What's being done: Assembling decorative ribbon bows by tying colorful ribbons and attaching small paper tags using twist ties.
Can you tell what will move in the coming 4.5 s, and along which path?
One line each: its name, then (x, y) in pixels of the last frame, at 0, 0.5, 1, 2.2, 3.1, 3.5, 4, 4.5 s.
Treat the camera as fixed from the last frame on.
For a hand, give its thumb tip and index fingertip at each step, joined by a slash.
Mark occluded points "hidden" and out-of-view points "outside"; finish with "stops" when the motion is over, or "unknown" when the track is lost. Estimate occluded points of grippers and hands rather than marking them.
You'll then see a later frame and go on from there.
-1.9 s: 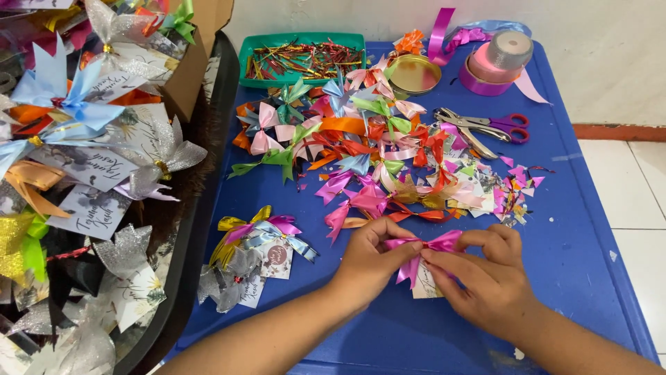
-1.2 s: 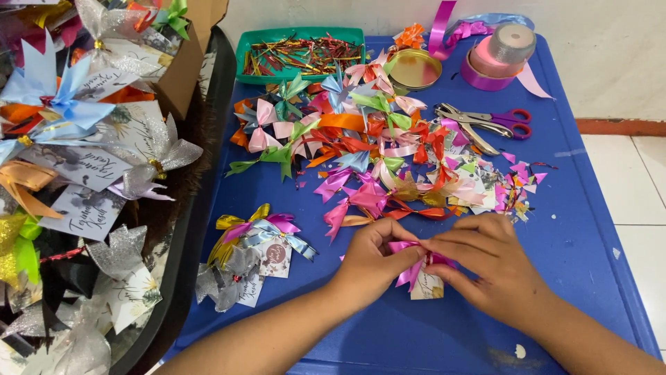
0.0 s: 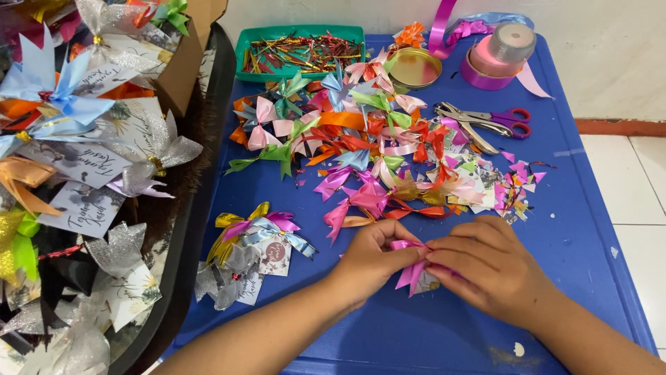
magenta ribbon bow with paper tag: (416, 261) (428, 263) (429, 260) (434, 273) (438, 266) (434, 268) (445, 273) (444, 277)
left hand: (426, 251)/(420, 248) (427, 251)/(422, 247) (423, 248)/(421, 243) (426, 266)/(422, 268) (426, 261)/(430, 260) (419, 262)/(428, 261) (426, 269)/(434, 269) (435, 269)/(428, 278)
right hand: (429, 270)/(429, 255) (430, 269)/(427, 251) (435, 257)/(424, 244) (439, 263)/(428, 245) (439, 267)/(440, 258) (436, 265)/(425, 260) (441, 269)/(434, 261) (443, 268)/(438, 260)

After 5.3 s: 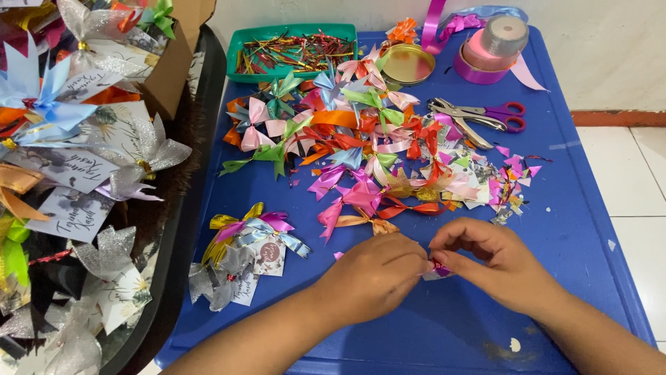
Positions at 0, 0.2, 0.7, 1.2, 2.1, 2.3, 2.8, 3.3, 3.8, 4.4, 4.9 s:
magenta ribbon bow with paper tag: (437, 269) (421, 271) (436, 268) (429, 264) (428, 259) (424, 266) (423, 266) (426, 269) (424, 258) (418, 216) (426, 195)
left hand: (422, 265)/(423, 271) (428, 274)/(429, 266) (433, 262)/(432, 259) (430, 254)/(423, 257) (421, 250)/(413, 235) (420, 250)/(411, 234) (417, 253)/(414, 239) (420, 258)/(415, 251) (415, 246)/(406, 234) (398, 217)/(384, 194) (403, 232)/(395, 208)
right hand: (438, 257)/(434, 253) (437, 256)/(434, 244) (439, 248)/(446, 232) (438, 254)/(450, 238) (434, 257)/(434, 231) (433, 264)/(425, 245) (430, 261)/(425, 232) (435, 262)/(427, 243) (437, 246)/(431, 230) (436, 238)/(433, 207) (430, 235)/(431, 209)

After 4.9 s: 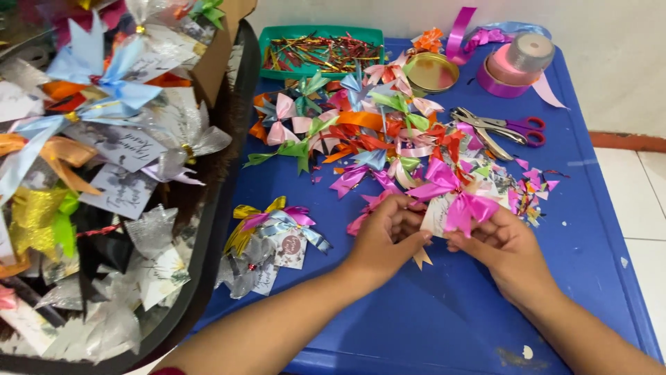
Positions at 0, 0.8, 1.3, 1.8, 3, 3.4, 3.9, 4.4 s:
magenta ribbon bow with paper tag: (453, 200) (315, 251) (285, 249) stops
pink satin ribbon bow: (369, 209) (369, 209) (369, 209) (369, 209) (370, 190) (398, 193) (422, 211) (416, 190)
right hand: (454, 239)/(456, 214) (345, 270)/(344, 240) (292, 278)/(300, 255) (371, 246)/(366, 221) (439, 203)/(428, 188) (422, 215)/(421, 202) (427, 220)/(425, 218) (437, 207)/(435, 188)

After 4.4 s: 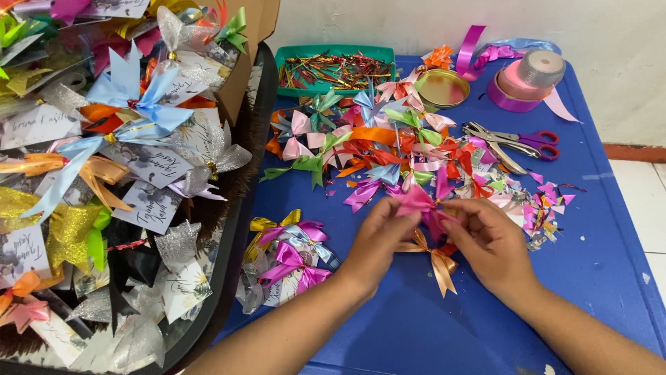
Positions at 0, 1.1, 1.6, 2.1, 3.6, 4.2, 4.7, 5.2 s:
pink satin ribbon bow: (426, 207) (424, 220) (424, 220) (419, 219) (419, 220) (419, 215) (433, 220) (437, 222)
left hand: (420, 212)/(422, 206) (422, 221)/(420, 215) (422, 219)/(419, 215) (415, 215)/(410, 212) (422, 224)/(410, 217) (426, 226)/(412, 215) (435, 236)/(426, 217) (436, 237)/(428, 220)
right hand: (448, 223)/(444, 204) (445, 228)/(439, 214) (455, 220)/(453, 208) (458, 225)/(451, 208) (444, 250)/(436, 224) (440, 253)/(440, 221) (459, 232)/(450, 210) (451, 225)/(444, 221)

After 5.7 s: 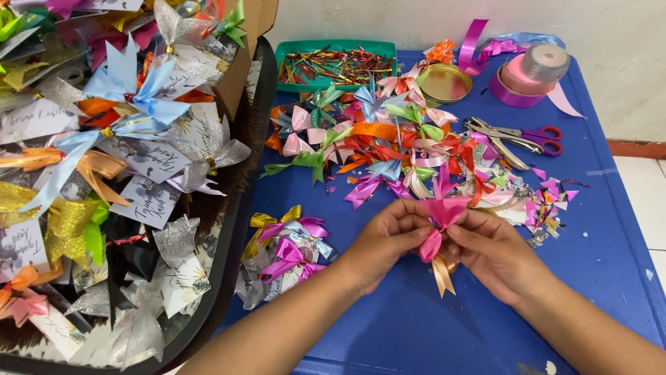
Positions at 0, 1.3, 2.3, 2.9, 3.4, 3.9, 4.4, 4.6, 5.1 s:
pink satin ribbon bow: (440, 224) (439, 209) (465, 244) (464, 261) (483, 272) (472, 233) (452, 212) (450, 213) (443, 227)
left hand: (429, 232)/(433, 214) (433, 231)/(438, 231) (430, 225)/(439, 228) (442, 235)/(439, 245) (451, 250)/(448, 255) (435, 242)/(441, 243) (430, 239)/(427, 237) (430, 238)/(430, 236) (439, 241)/(441, 238)
right hand: (449, 228)/(441, 226) (445, 228)/(440, 223) (463, 215)/(446, 229) (454, 249)/(445, 246) (454, 259)/(446, 271) (443, 256)/(439, 253) (440, 244)/(438, 229) (438, 243)/(440, 234) (446, 245)/(441, 233)

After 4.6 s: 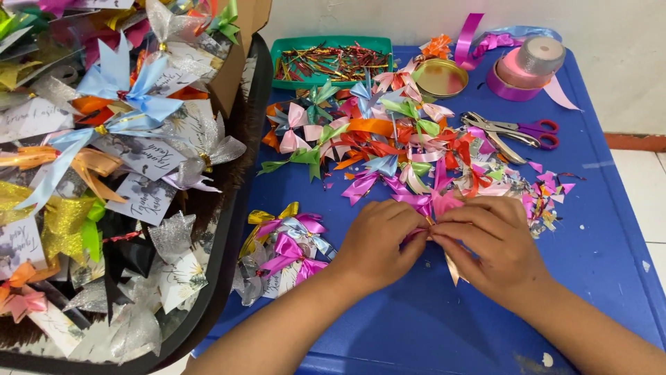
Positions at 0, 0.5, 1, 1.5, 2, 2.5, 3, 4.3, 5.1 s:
pink satin ribbon bow: (444, 207) (437, 222) (454, 257) (454, 253) (411, 194) (433, 215) (436, 226) (441, 246) (430, 231)
left hand: (425, 233)/(425, 231) (433, 235)/(436, 233) (430, 241)/(444, 245) (431, 234)/(429, 239) (405, 202)/(407, 209) (428, 223)/(430, 227) (435, 235)/(429, 240) (436, 241)/(433, 237) (426, 230)/(418, 226)
right hand: (433, 237)/(434, 229) (441, 239)/(435, 228) (447, 246)/(443, 256) (457, 257)/(444, 255) (477, 222)/(477, 229) (446, 225)/(445, 217) (451, 223)/(451, 214) (445, 232)/(436, 227) (437, 239)/(430, 217)

